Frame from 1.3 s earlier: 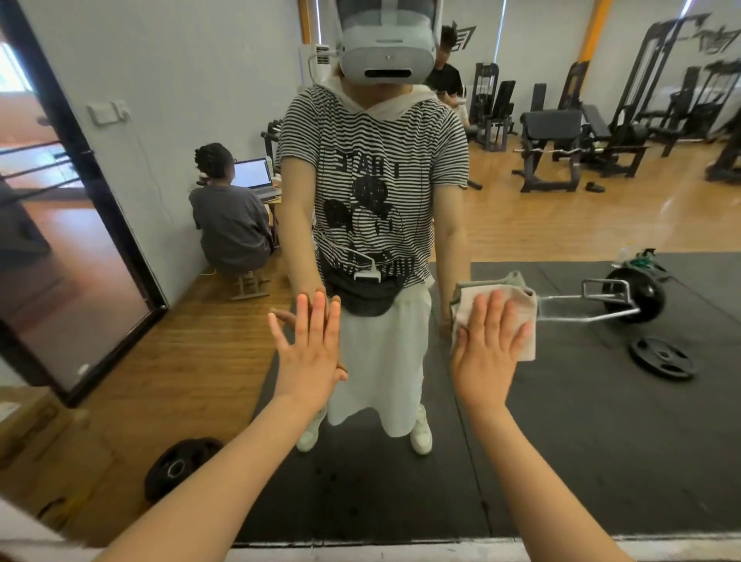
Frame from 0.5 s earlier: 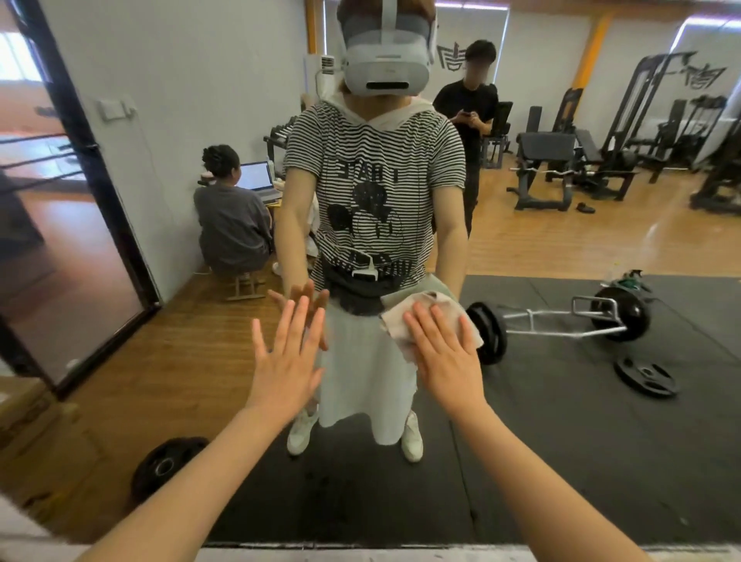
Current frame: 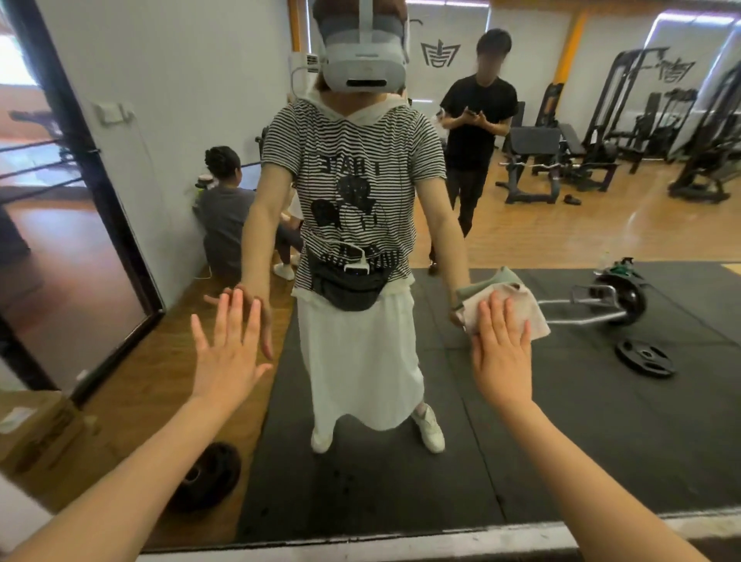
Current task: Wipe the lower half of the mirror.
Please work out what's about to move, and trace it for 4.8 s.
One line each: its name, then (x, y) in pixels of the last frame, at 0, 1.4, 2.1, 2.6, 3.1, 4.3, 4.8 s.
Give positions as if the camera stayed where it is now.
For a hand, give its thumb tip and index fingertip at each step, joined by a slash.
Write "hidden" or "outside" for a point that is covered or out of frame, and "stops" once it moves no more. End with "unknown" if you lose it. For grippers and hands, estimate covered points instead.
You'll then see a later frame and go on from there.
folded white cloth: (504, 312) (361, 323) (335, 332) (423, 323) (339, 335) (320, 335) (313, 334)
left hand: (266, 381)/(251, 293) (262, 377)/(255, 296) (267, 378)/(254, 292) (269, 378)/(254, 292) (273, 378)/(248, 293) (165, 373)/(125, 309) (2, 342)/outside
right hand: (477, 334)/(486, 296) (350, 345)/(346, 299) (326, 353)/(313, 310) (400, 321)/(433, 298) (342, 365)/(334, 316) (299, 352)/(324, 319) (284, 338)/(326, 316)

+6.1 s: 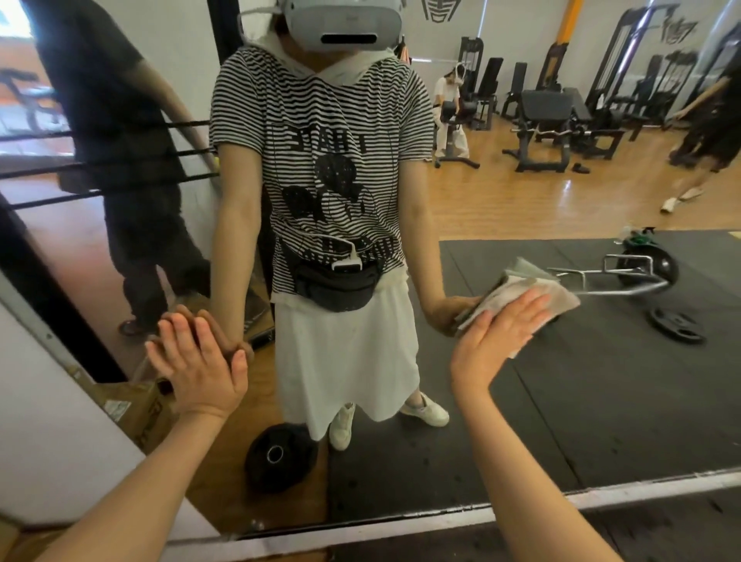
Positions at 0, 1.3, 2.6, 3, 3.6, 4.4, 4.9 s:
folded white cloth: (519, 307) (473, 321) (334, 344) (335, 346) (331, 346) (214, 351) (182, 335)
left hand: (236, 343)/(192, 310) (235, 345)/(194, 312) (228, 365)/(181, 322) (226, 372)/(186, 322) (203, 370)/(201, 321) (18, 324)/outside (15, 326)/outside
right hand: (493, 305)/(533, 292) (438, 338)/(476, 302) (336, 384)/(313, 336) (343, 383)/(314, 338) (306, 360)/(307, 322) (190, 338)/(237, 318) (168, 348)/(186, 309)

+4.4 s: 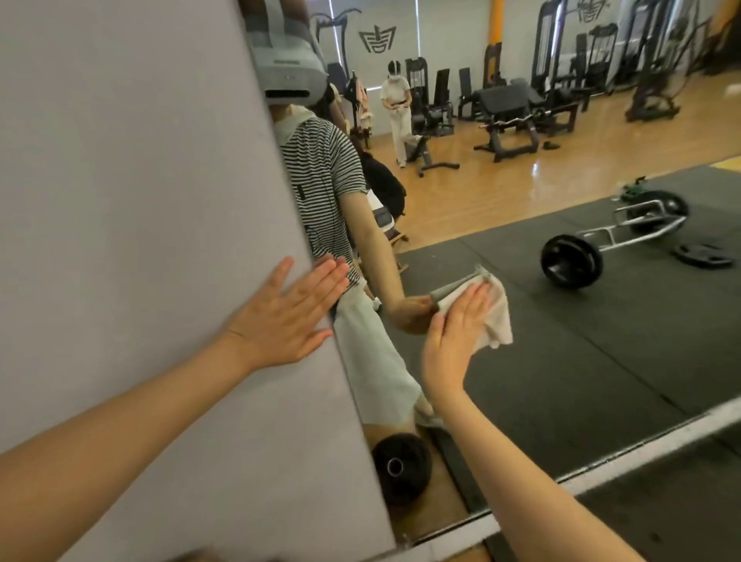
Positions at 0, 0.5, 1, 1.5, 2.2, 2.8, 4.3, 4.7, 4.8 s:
folded white cloth: (476, 311) (442, 306) (367, 371) (392, 379) (386, 393) (433, 372) (483, 352) stops
left hand: (332, 322)/(347, 270) (332, 323)/(347, 272) (332, 320)/(349, 276) (345, 319)/(352, 275) (345, 315)/(348, 272) (346, 313)/(346, 270) (439, 366)/(431, 338) stops
right hand: (450, 306)/(485, 279) (429, 322)/(442, 282) (356, 393)/(345, 361) (382, 403)/(381, 360) (374, 428)/(366, 383) (414, 395)/(434, 352) (469, 380)/(456, 354) (457, 379)/(447, 351) (462, 375)/(453, 348)

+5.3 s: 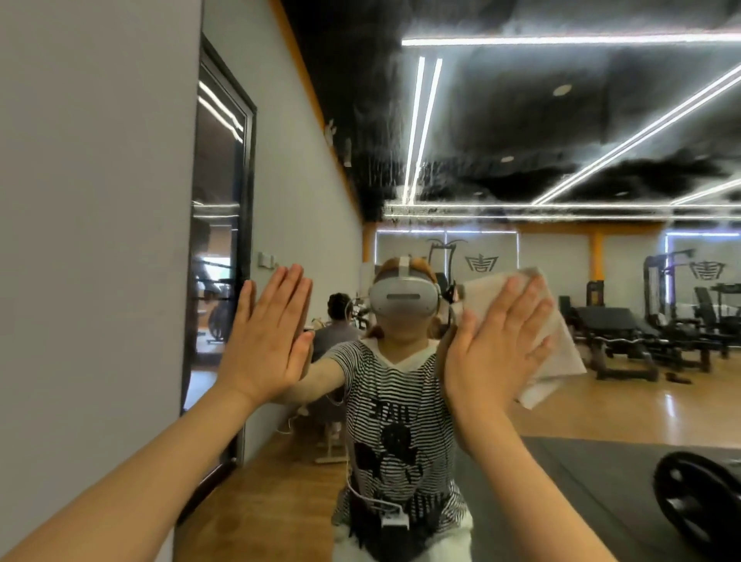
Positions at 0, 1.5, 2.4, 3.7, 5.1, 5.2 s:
folded white cloth: (519, 334) (528, 335) (532, 344) (553, 321) (600, 310) (555, 312)
left hand: (309, 328)/(304, 270) (309, 325)/(300, 271) (319, 329)/(307, 276) (453, 349)/(433, 299) (452, 350)/(425, 303) (452, 349)/(425, 302)
right hand: (475, 309)/(523, 274) (484, 341)/(506, 289) (514, 349)/(526, 297) (529, 341)/(515, 292) (573, 322)/(578, 272) (529, 333)/(526, 280)

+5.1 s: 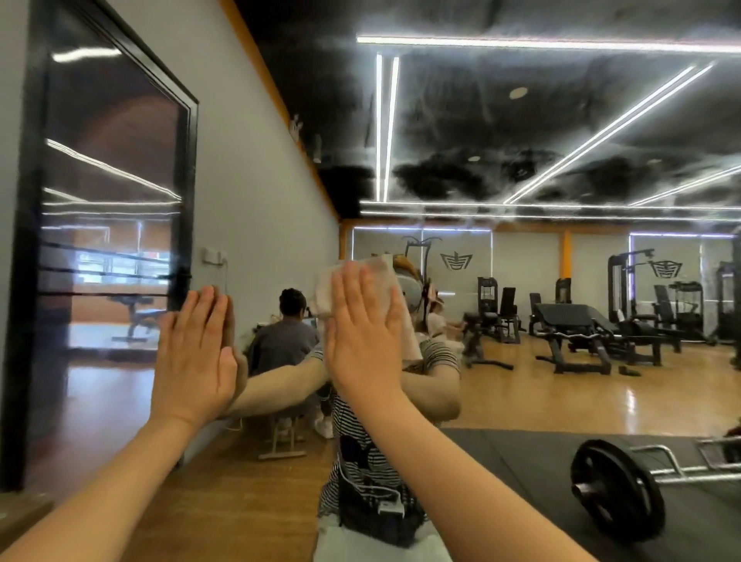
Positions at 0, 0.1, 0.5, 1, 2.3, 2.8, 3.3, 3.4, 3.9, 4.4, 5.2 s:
folded white cloth: (367, 305) (327, 306) (432, 295) (373, 299) (544, 317) (563, 329) (469, 303) (462, 301) (619, 326) (618, 326) (629, 325)
left hand: (229, 343)/(216, 297) (229, 342)/(216, 297) (228, 343)/(217, 296) (229, 342)/(219, 295) (377, 346)/(370, 291) (378, 346)/(369, 293) (377, 348)/(369, 294) (377, 349)/(368, 294) (377, 350)/(368, 296) (391, 352)/(385, 299) (576, 354)/(562, 299)
right hand: (340, 316)/(350, 269) (300, 327)/(295, 276) (404, 287)/(425, 244) (332, 306)/(336, 257) (509, 318)/(526, 273) (521, 339)/(525, 291) (438, 296)/(463, 252) (421, 309)/(432, 262) (575, 320)/(603, 275) (573, 324)/(601, 277) (584, 336)/(601, 286)

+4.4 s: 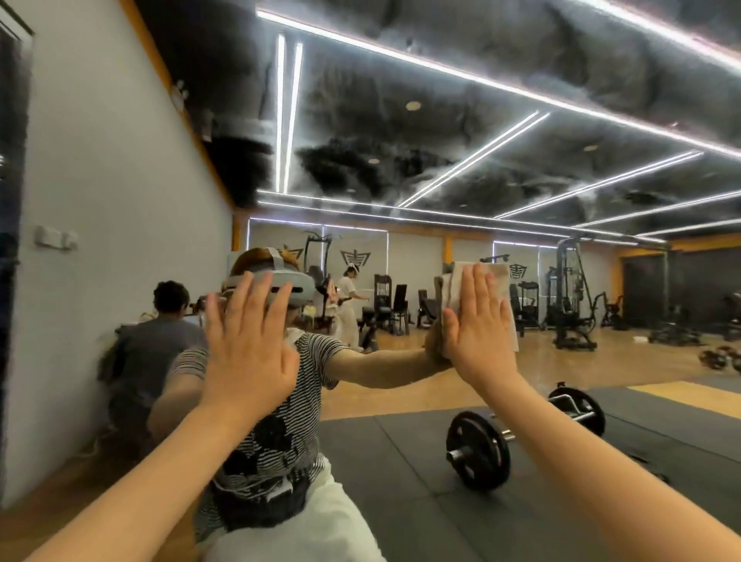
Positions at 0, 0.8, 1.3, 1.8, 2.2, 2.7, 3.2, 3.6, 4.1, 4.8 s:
folded white cloth: (480, 307) (488, 307) (494, 333) (490, 331) (569, 334) (500, 315) (560, 313) (561, 299) (504, 292) (599, 310)
left hand: (283, 339)/(277, 283) (449, 333)/(440, 285) (445, 333)/(437, 287) (454, 336)/(439, 293) (455, 336)/(438, 292) (451, 338)/(441, 292) (455, 337)/(445, 290) (454, 337)/(438, 292) stops
right hand: (448, 306)/(470, 266) (456, 317)/(469, 274) (468, 345)/(485, 295) (474, 343)/(476, 299) (540, 338)/(556, 299) (481, 324)/(484, 282) (541, 306)/(559, 276) (541, 301)/(544, 266) (486, 308)/(489, 265) (575, 306)/(587, 273)

